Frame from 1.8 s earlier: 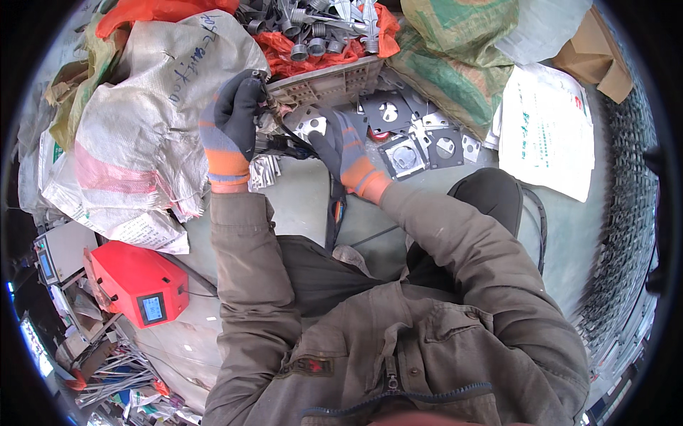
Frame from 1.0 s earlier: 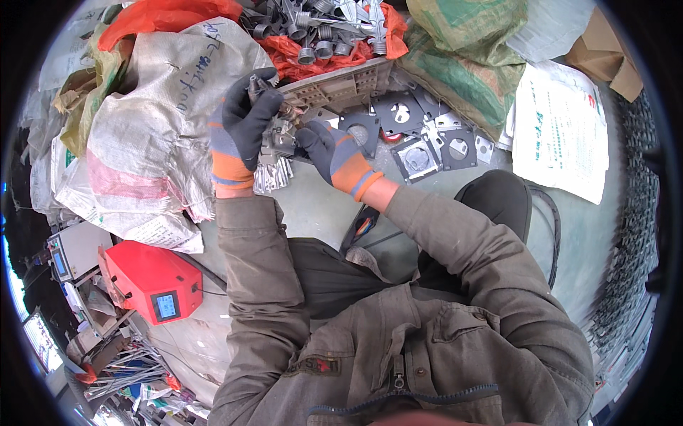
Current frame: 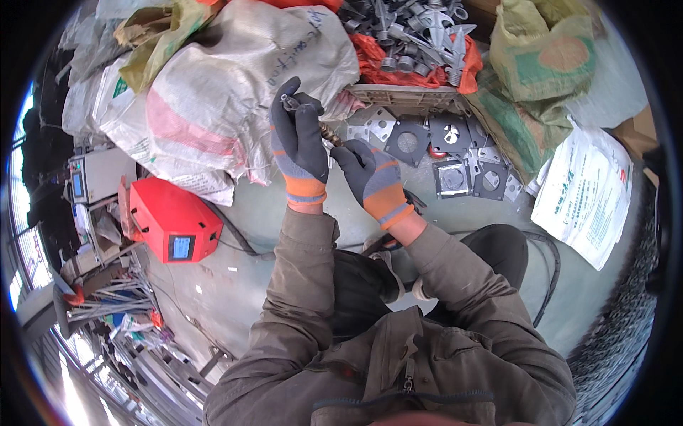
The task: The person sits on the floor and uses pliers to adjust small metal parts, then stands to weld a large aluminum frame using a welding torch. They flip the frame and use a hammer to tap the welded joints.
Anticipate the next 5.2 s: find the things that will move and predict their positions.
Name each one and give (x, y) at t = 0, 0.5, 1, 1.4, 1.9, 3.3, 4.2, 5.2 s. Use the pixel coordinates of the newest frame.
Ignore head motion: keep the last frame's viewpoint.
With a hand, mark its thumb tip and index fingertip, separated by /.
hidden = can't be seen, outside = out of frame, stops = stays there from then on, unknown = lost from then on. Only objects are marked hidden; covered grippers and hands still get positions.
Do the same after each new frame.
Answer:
silver welding torch with black cable: (326, 144) (243, 215) (79, 357) outside hidden hidden hidden hidden
left hand: (306, 107)/(302, 85) (169, 200)/(204, 177) outside/(136, 377) outside outside outside unknown
right hand: (339, 156)/(337, 152) (283, 244)/(283, 231) (117, 410)/(128, 398) unknown

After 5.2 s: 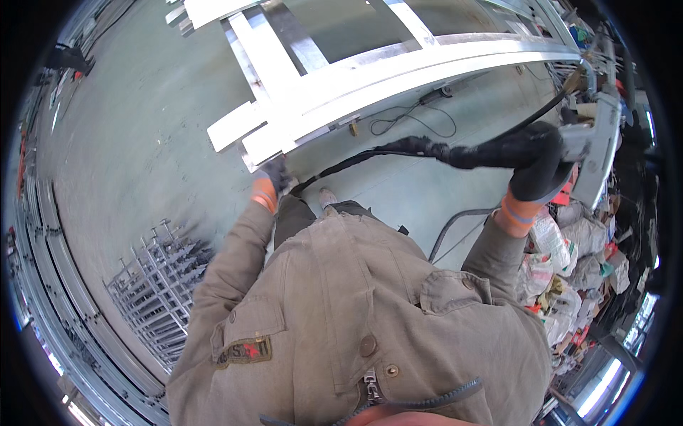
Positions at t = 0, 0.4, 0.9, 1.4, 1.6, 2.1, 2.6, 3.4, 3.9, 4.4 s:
silver welding torch with black cable: (596, 144) (472, 185) (378, 226) (318, 241) (288, 206) (299, 175) (303, 174) (300, 169) stops
left hand: (284, 159)/(287, 166) (251, 42)/(230, 49) (283, 36)/(269, 22) (288, 34)/(276, 24) (289, 34)/(278, 23) (281, 48)/(282, 26) (288, 33)/(277, 26) stops
right hand: (547, 134)/(541, 118) (419, 182)/(442, 161) (335, 212)/(347, 198) (290, 239)/(305, 234) (270, 210)/(285, 205) (278, 180)/(290, 179) (282, 179)/(294, 179) (281, 173)/(293, 173) stops

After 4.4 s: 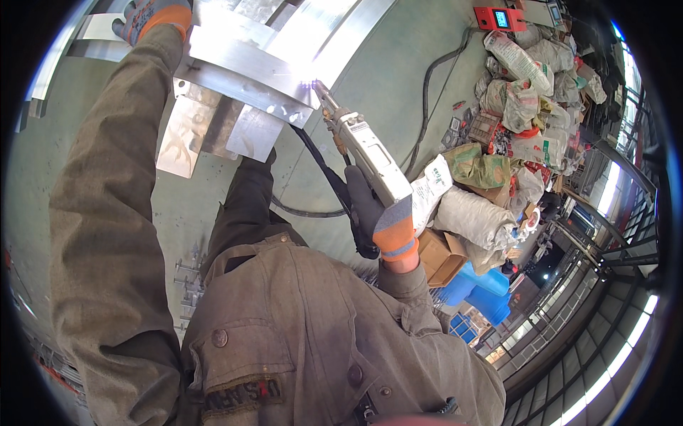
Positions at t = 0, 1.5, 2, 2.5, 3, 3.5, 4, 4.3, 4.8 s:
silver welding torch with black cable: (369, 154) (373, 167) (372, 172) (373, 176) (373, 182) (379, 188) (377, 156) (372, 154) (369, 153)
right hand: (350, 174)/(356, 159) (353, 186)/(359, 170) (354, 192)/(361, 173) (356, 197)/(362, 177) (355, 201)/(362, 181) (360, 209)/(367, 188) (355, 178)/(362, 165) (352, 174)/(361, 155) (348, 173)/(356, 155)

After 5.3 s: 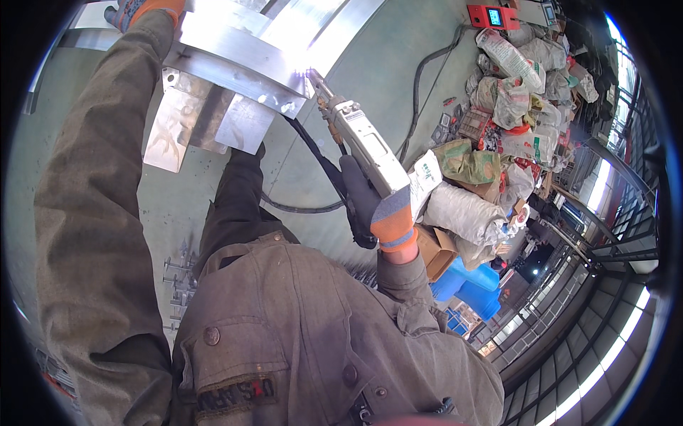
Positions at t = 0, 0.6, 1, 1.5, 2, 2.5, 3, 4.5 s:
silver welding torch with black cable: (366, 145) (367, 148) (368, 150) (368, 152) (368, 156) (368, 161) (369, 166) (371, 179)
right hand: (345, 165)/(353, 147) (346, 167)/(354, 150) (347, 169)/(353, 151) (348, 172)/(354, 155) (348, 177)/(355, 160) (348, 181)/(354, 164) (351, 186)/(356, 167) (354, 199)/(360, 180)

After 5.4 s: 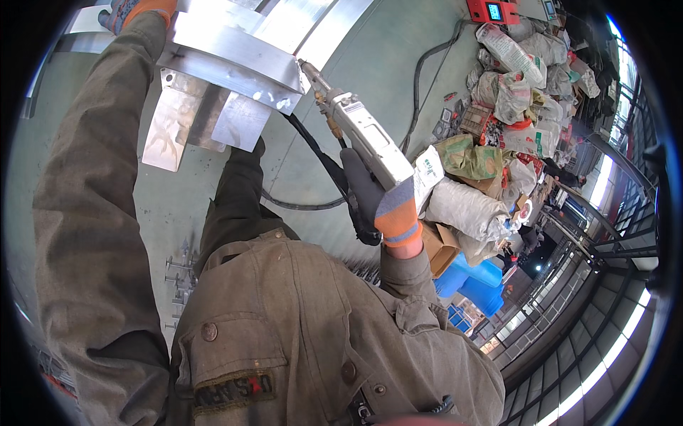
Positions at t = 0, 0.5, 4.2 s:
silver welding torch with black cable: (367, 136) (366, 137) (362, 183)
right hand: (344, 160)/(352, 139) (344, 158)/(350, 139) (342, 202)/(350, 183)

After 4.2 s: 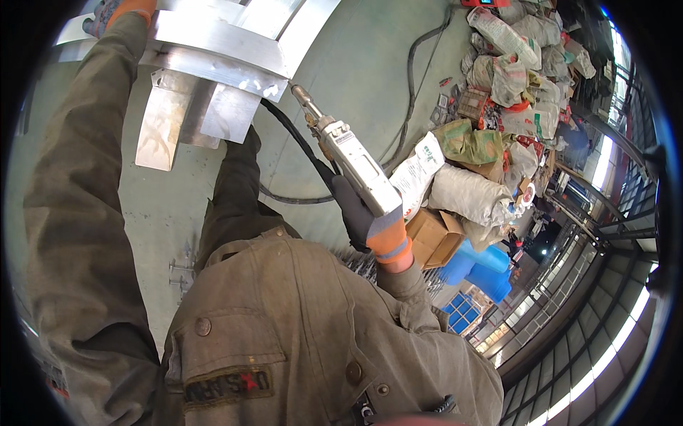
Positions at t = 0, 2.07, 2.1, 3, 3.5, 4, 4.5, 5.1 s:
silver welding torch with black cable: (356, 165) (376, 122) (381, 120) outside outside outside stops
right hand: (338, 186)/(344, 166) (367, 154)/(363, 120) (374, 150)/(369, 114) (397, 14)/(375, 5) (383, 15)/(356, 7) (358, 8)/(338, 12) (352, 7)/(330, 12) (350, 7)/(326, 9)

